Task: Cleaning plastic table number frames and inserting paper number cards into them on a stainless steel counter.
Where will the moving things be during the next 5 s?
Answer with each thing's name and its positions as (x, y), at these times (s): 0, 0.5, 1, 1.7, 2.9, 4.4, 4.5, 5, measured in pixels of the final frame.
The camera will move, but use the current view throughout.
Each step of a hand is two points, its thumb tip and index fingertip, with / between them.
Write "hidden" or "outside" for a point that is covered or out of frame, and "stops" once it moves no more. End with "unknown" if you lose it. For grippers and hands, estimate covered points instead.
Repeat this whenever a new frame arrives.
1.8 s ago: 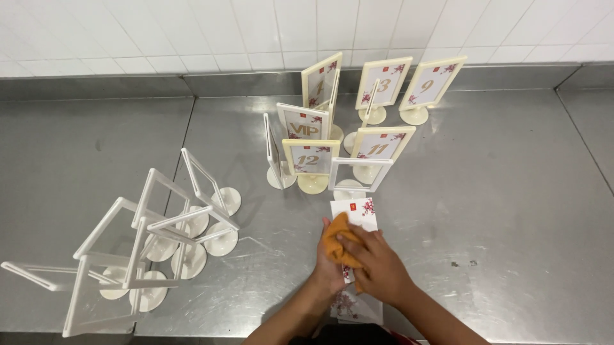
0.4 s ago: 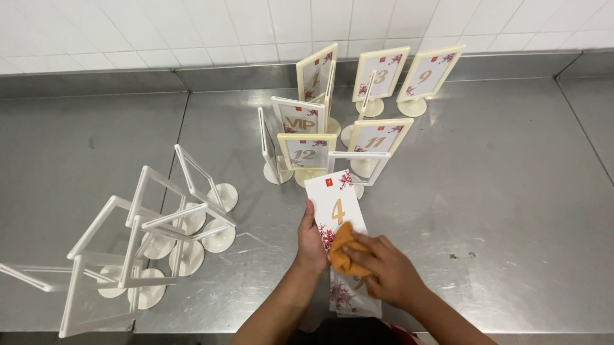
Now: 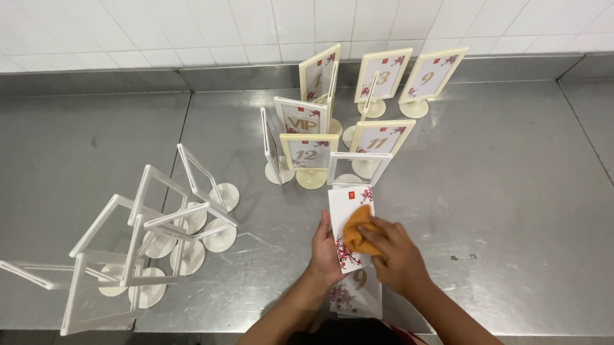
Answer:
orange cleaning cloth: (359, 232) (354, 231) (346, 232) (366, 216) (410, 228) (411, 230) (421, 239) (366, 259)
number 4 floral card: (352, 227) (357, 233) (367, 240) (361, 236) (349, 228) (361, 231) (363, 232) (367, 228)
left hand: (325, 210)/(364, 207) (330, 213)/(368, 212) (339, 217)/(379, 216) (329, 214)/(377, 213) (333, 218)/(354, 217) (332, 219)/(365, 203) (333, 220)/(369, 205) (340, 218)/(373, 206)
right hand: (380, 255)/(362, 227) (376, 253)/(354, 228) (364, 252)/(346, 229) (381, 241)/(368, 212) (400, 248)/(409, 223) (414, 244)/(409, 218) (420, 230)/(420, 212) (384, 277)/(362, 261)

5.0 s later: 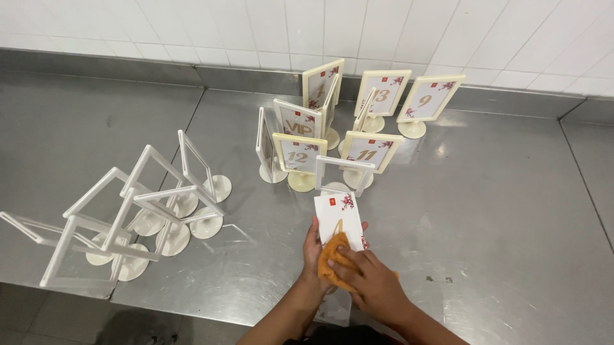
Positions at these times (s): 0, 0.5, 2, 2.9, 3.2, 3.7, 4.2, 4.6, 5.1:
orange cleaning cloth: (335, 262) (319, 225) (311, 214) (333, 211) (296, 218) (306, 221) (326, 215) (329, 204) (373, 209)
number 4 floral card: (341, 232) (339, 228) (338, 235) (344, 249) (339, 239) (332, 230) (330, 227) (346, 241) (330, 240)
left hand: (316, 219)/(350, 213) (316, 216)/(352, 219) (319, 219)/(350, 222) (328, 231)/(354, 238) (317, 222)/(350, 228) (313, 216)/(345, 219) (312, 216)/(343, 217) (328, 223)/(357, 233) (322, 235)/(327, 236)
right hand: (351, 283)/(330, 262) (347, 280)/(330, 250) (348, 270)/(338, 248) (363, 250)/(358, 227) (344, 269)/(334, 253) (351, 275)/(335, 257) (355, 275)/(337, 255) (353, 267)/(338, 248) (372, 246)/(377, 227)

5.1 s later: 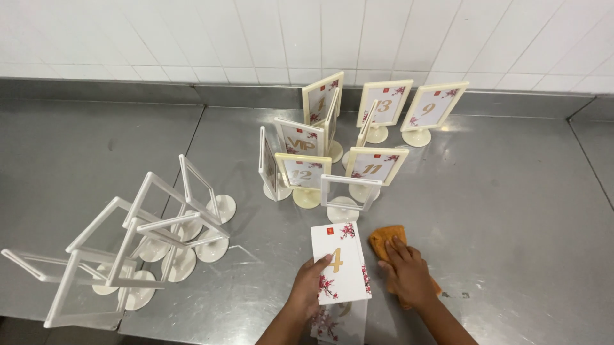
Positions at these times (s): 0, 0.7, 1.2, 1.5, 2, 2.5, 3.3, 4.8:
orange cleaning cloth: (387, 243) (399, 259) stops
number 4 floral card: (340, 263) (398, 262) (393, 271) (393, 271) (393, 271) (393, 271) (395, 266) (385, 212)
white plastic frame stand: (348, 194) (348, 194) (348, 194) (346, 208) (364, 237) (360, 242) (348, 251) (351, 264)
left hand: (332, 257)/(336, 256) (346, 260)/(348, 263) (330, 208)/(316, 187) (320, 207)/(323, 195) (333, 229)/(339, 214) (330, 238)/(336, 223) (328, 246)/(329, 241) (333, 257)/(337, 249)
right hand: (383, 263)/(387, 242) (411, 260)/(415, 250) (373, 224)/(380, 195) (370, 226)/(370, 206) (372, 234)/(375, 232) (371, 240)/(376, 241) (399, 266)/(418, 235) (415, 208)/(411, 199)

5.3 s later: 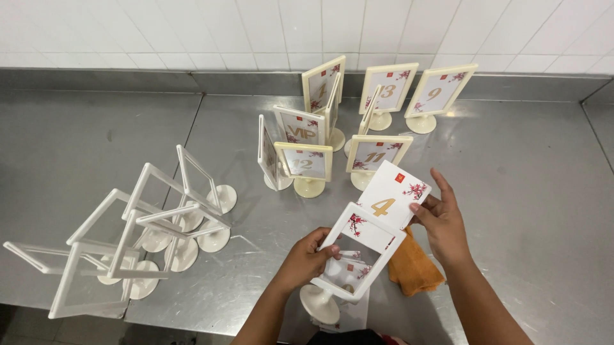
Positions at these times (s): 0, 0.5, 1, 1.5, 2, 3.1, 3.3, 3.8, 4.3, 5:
orange cleaning cloth: (413, 265) (413, 265) (413, 265) (413, 265) (413, 265) (413, 265) (413, 265) (413, 265) (391, 237) (349, 247)
number 4 floral card: (385, 208) (386, 208) (369, 224) (359, 206) (356, 214) (352, 200) (352, 181) stops
white plastic frame stand: (356, 253) (357, 255) (357, 249) (356, 214) (355, 214) (352, 200) (352, 181) stops
clear plastic sheet: hidden hidden hidden (345, 291) (345, 291) (345, 291) (345, 291) (348, 286) (355, 270) (344, 261)
left hand: (337, 248)/(342, 237) (338, 247)/(343, 240) (339, 244)/(341, 240) (336, 215)/(335, 210) (332, 223)/(332, 219) (338, 229)/(321, 208) (342, 217)/(321, 190) (344, 278)/(346, 249) (340, 251)/(371, 243) (323, 229)/(365, 226)
right hand: (412, 205)/(433, 171) (414, 207)/(423, 182) (411, 211)/(416, 185) (375, 216)/(374, 200) (371, 225)/(368, 209) (369, 230)/(380, 205) (367, 217)/(380, 187) (357, 282)/(362, 257) (377, 238)/(376, 232) (367, 256)/(352, 233)

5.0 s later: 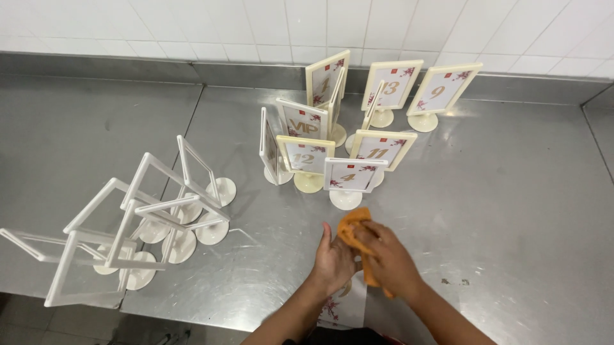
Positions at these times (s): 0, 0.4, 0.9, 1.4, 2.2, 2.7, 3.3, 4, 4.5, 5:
orange cleaning cloth: (357, 235) (367, 225) (371, 218) (358, 235) (351, 254) (360, 255) (368, 234) (350, 255) (328, 272) (323, 265)
clear plastic sheet: (344, 254) (352, 250) (353, 245) (342, 253) (332, 242) (338, 252) (348, 256) (346, 260) (336, 255) (333, 253)
left hand: (323, 222)/(366, 221) (331, 229)/(358, 213) (331, 223)/(364, 216) (323, 223)/(359, 217) (317, 214)/(342, 202) (325, 222)/(353, 213) (331, 225)/(368, 219) (337, 233)/(366, 231) (311, 227)/(346, 216) (315, 226)/(350, 221)
right hand: (367, 251)/(352, 227) (374, 245)/(367, 221) (374, 239)/(366, 214) (364, 257)/(357, 231) (368, 271)/(353, 249) (373, 261)/(359, 240) (381, 241)/(372, 222) (368, 253)/(359, 236) (346, 277)/(336, 257) (350, 277)/(332, 259)

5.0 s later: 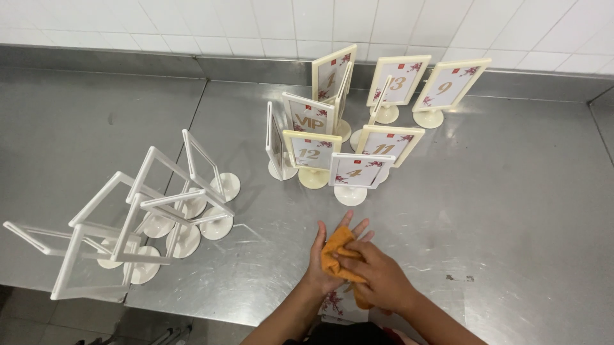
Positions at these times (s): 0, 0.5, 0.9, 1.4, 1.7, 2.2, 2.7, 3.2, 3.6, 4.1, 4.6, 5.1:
orange cleaning cloth: (342, 257) (344, 257) (343, 264) (356, 252) (359, 241) (361, 248) (370, 239) (376, 235) (402, 231) (419, 252) (419, 252) (409, 249)
clear plastic sheet: (341, 247) (335, 241) (334, 241) (345, 247) (341, 246) (340, 244) (351, 250) (358, 255) (348, 257) (340, 226) (355, 254) (348, 256)
left hand: (320, 221)/(356, 215) (319, 215)/(344, 206) (318, 217)/(342, 208) (329, 221)/(355, 213) (324, 219)/(351, 209) (327, 216)/(357, 209) (339, 221)/(366, 212) (346, 223)/(377, 220) (337, 230)/(357, 217) (355, 236)/(342, 223) (326, 235)/(364, 220) (316, 225)/(359, 216)
right hand: (355, 272)/(338, 253) (362, 272)/(342, 255) (355, 277)/(341, 266) (369, 267)/(352, 248) (374, 260)/(361, 240) (377, 265)/(356, 246) (383, 255)/(370, 232) (387, 248)/(377, 226) (393, 248)/(401, 223) (384, 257)/(383, 227) (349, 294)/(340, 280) (412, 242)/(407, 226)

